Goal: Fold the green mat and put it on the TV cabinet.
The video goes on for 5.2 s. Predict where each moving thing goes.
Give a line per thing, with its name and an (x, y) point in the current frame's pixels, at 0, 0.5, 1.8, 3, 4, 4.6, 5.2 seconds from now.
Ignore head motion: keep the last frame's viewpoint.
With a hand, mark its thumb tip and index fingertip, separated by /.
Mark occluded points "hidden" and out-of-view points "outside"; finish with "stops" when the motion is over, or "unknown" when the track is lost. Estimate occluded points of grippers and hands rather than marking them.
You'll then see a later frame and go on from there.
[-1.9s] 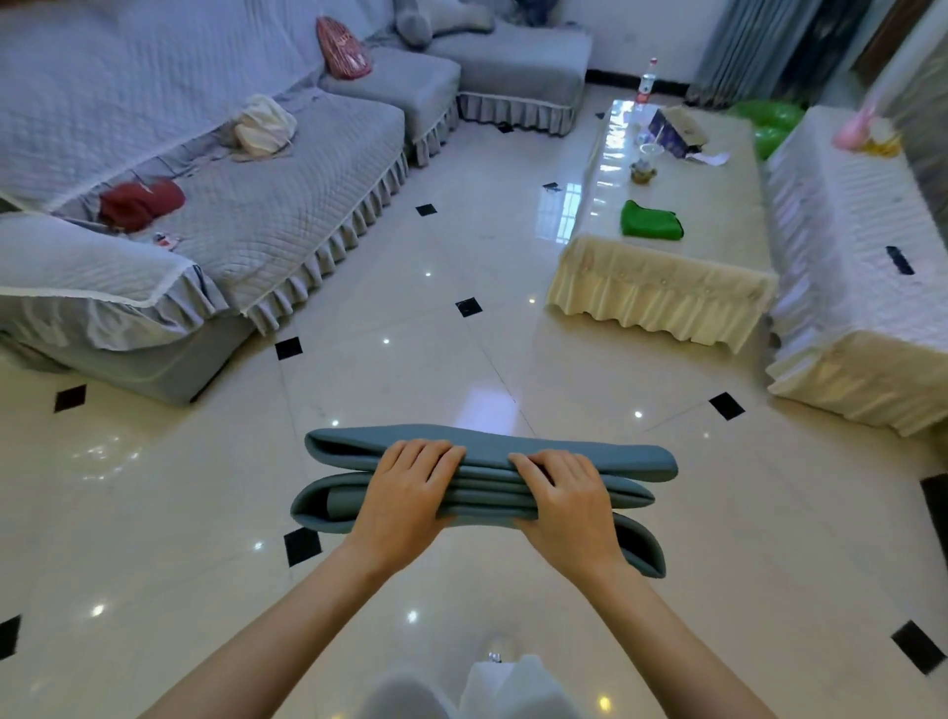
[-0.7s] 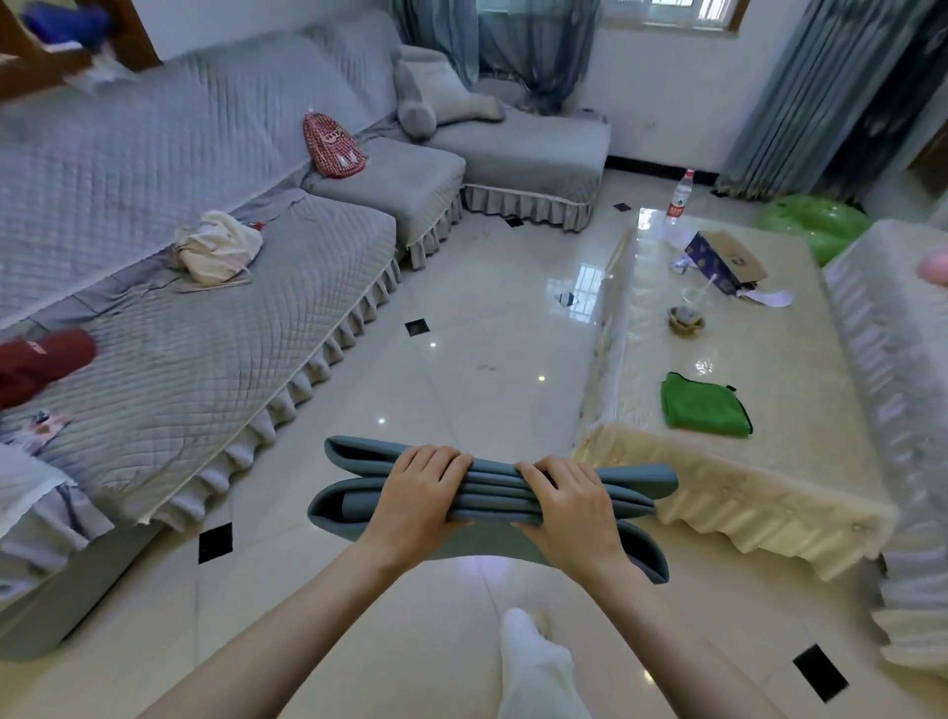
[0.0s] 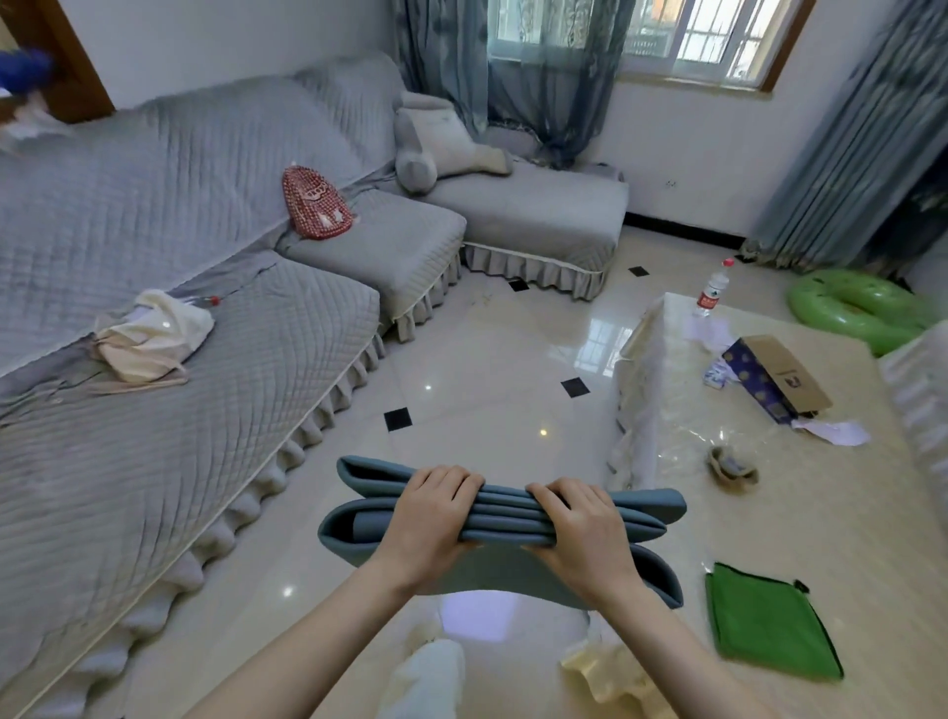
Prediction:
folded green mat: (504, 526) (494, 335) (578, 179) (661, 148) (769, 155) (860, 168) outside
left hand: (479, 551)/(481, 489) (475, 345)/(480, 307) (567, 183)/(573, 163) (650, 153)/(661, 138) (754, 157)/(779, 149) (846, 170)/(874, 162) (947, 182)/outside
right hand: (530, 553)/(533, 498) (514, 353)/(518, 318) (584, 188)/(593, 170) (668, 156)/(675, 143) (758, 159)/(780, 155) (847, 173)/(874, 170) (939, 185)/outside

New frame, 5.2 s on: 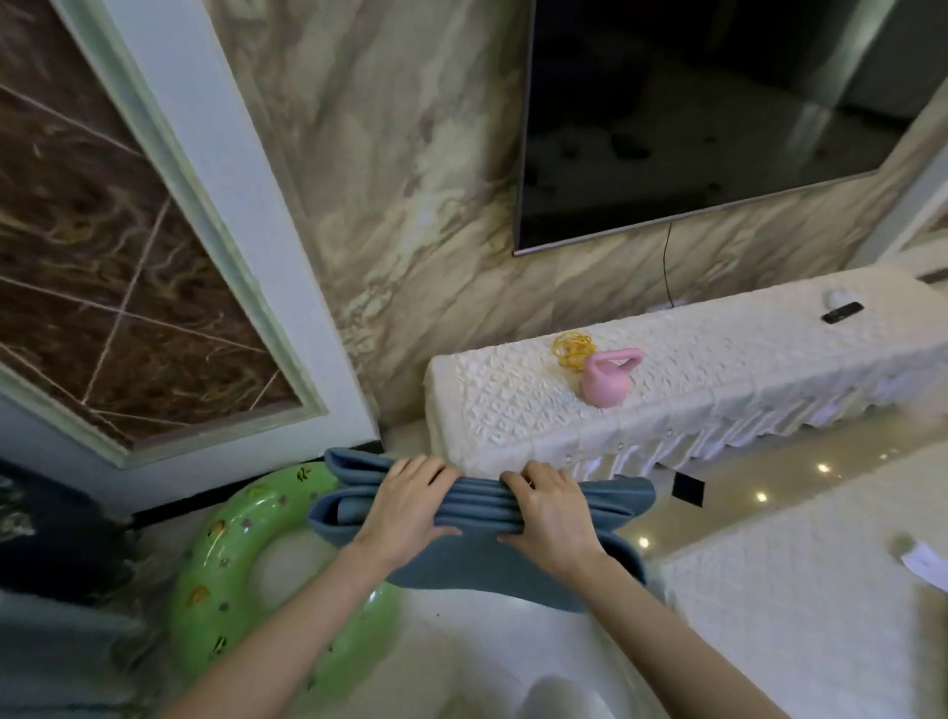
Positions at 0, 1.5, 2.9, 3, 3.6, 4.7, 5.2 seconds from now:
folded green mat: (480, 526) (526, 332) (499, 363) (494, 370) (482, 381) (480, 389) (503, 369)
left hand: (462, 549)/(457, 485) (483, 339)/(513, 322) (447, 373)/(480, 362) (428, 389)/(473, 372) (482, 357)/(492, 354) (491, 344)/(483, 349) (511, 319)/(508, 333)
right hand: (502, 569)/(508, 504) (521, 360)/(533, 342) (433, 395)/(475, 383) (436, 395)/(474, 388) (496, 388)/(515, 374) (513, 412)/(519, 435) (536, 391)/(545, 417)

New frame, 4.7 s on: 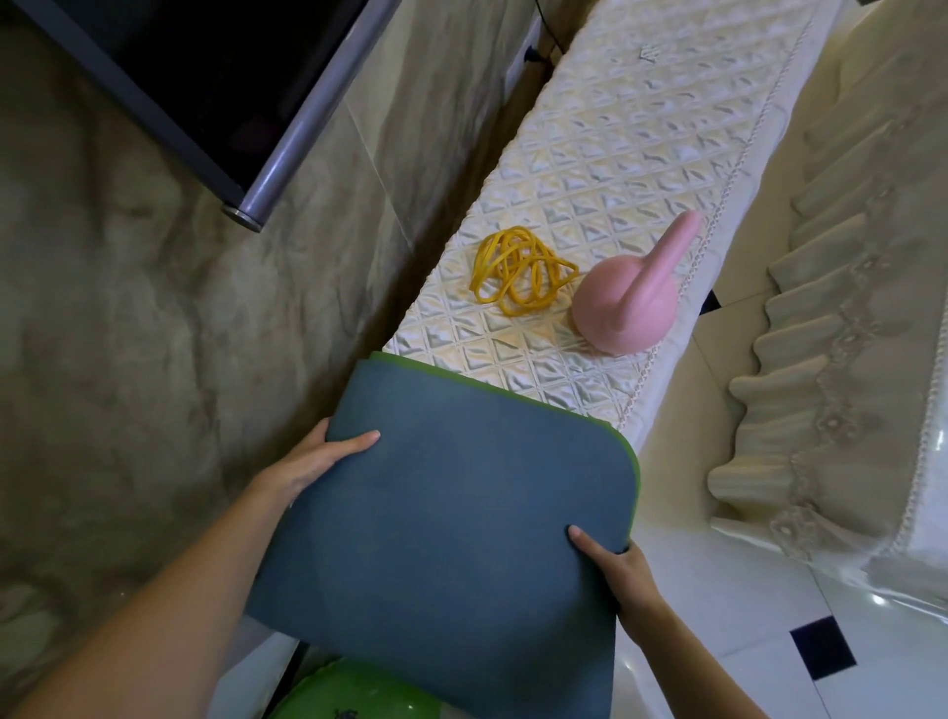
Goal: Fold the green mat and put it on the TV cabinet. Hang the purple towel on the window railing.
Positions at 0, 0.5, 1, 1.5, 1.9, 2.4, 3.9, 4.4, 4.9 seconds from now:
folded green mat: (452, 531) (477, 484) (492, 456) (486, 465) (482, 463) (500, 455) (500, 455) (500, 455) hidden
left hand: (389, 434)/(364, 418) (398, 376)/(391, 366) (450, 381)/(422, 337) (448, 426)/(422, 379) (454, 431)/(433, 369) (413, 450)/(404, 422) unknown
right hand: (560, 532)/(576, 525) (602, 498)/(609, 477) (595, 449)/(636, 392) (570, 498)/(645, 452) (566, 483)/(639, 442) (635, 513)/(639, 490) unknown

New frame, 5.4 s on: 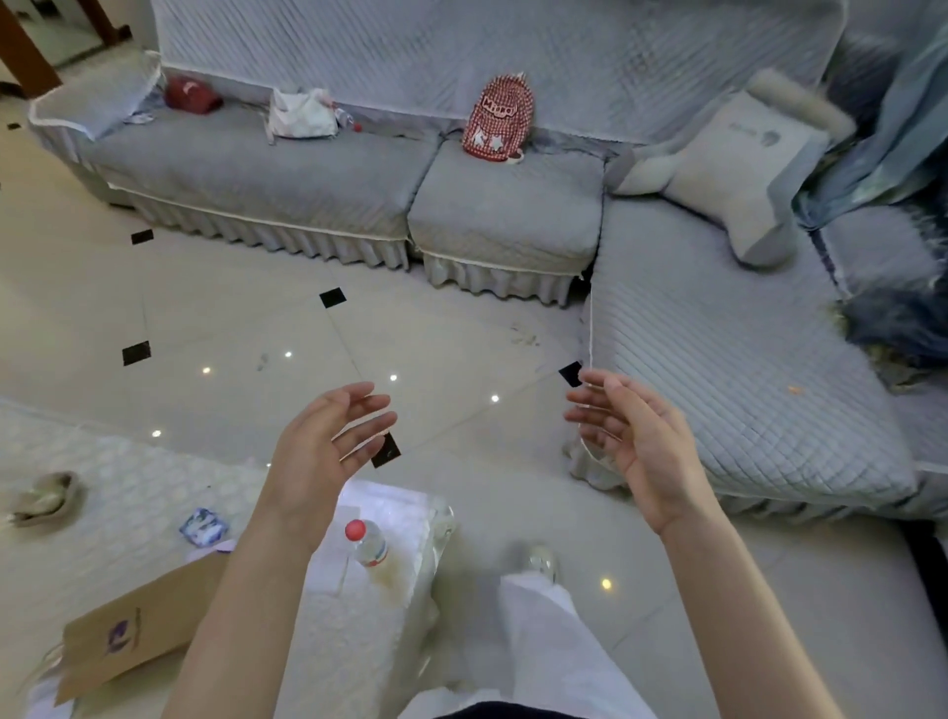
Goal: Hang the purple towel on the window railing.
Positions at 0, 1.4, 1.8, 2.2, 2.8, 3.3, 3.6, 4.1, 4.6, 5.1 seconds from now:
left hand: (347, 393)/(376, 387) (193, 120)/(206, 112) (109, 111)/(121, 107) (29, 78)/(42, 76) outside outside outside outside outside outside
right hand: (603, 381)/(578, 376) (304, 81)/(294, 82) (208, 63)/(197, 66) (117, 38)/(107, 41) outside outside outside outside outside outside

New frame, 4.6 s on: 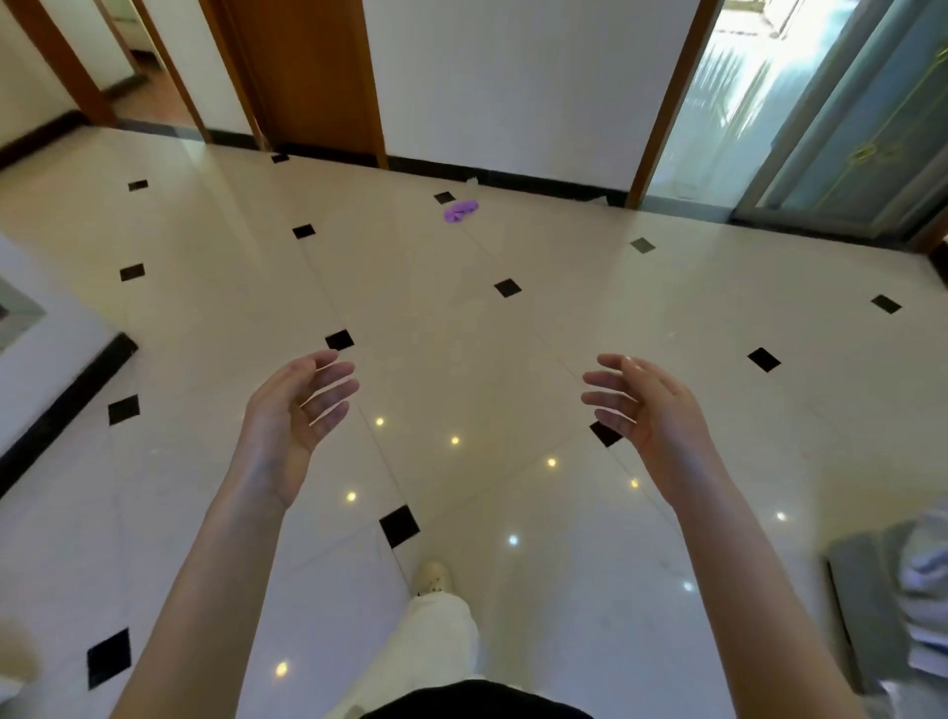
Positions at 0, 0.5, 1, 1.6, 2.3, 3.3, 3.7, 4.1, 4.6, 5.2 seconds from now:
left hand: (311, 361)/(339, 354) (359, 189)/(375, 183) (444, 102)/(455, 97) (455, 48)/(464, 46) (446, 22)/(452, 21) (449, 28)/(451, 28) (441, 60)/(444, 59) (439, 124)/(438, 122) (448, 186)/(445, 184) (457, 213)/(454, 210)
right hand: (622, 362)/(596, 363) (547, 194)/(530, 194) (558, 95)/(546, 95) (539, 42)/(530, 44) (522, 6)/(515, 8) (486, 11)/(482, 11) (471, 49)/(468, 48) (470, 112)/(468, 111) (471, 186)/(467, 183) (469, 213)/(465, 210)

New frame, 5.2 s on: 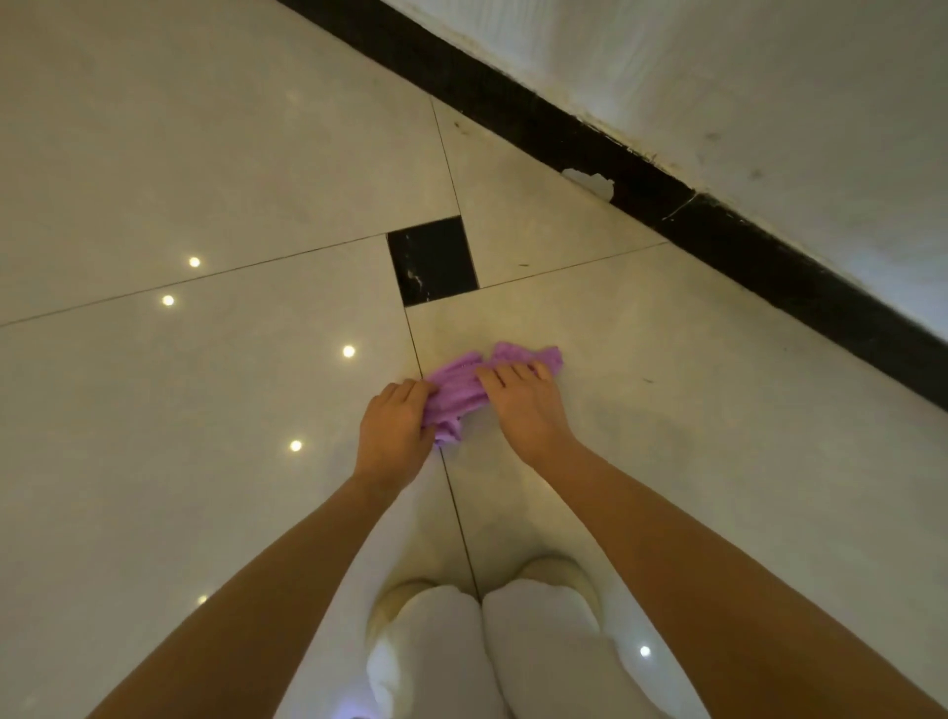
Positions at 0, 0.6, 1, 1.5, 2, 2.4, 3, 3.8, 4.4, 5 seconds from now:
purple towel: (467, 388) (530, 567) hidden hidden hidden hidden hidden hidden hidden hidden
left hand: (439, 433)/(433, 400) (396, 585)/(439, 518) unknown
right hand: (502, 421)/(489, 388) (695, 540)/(663, 458) unknown

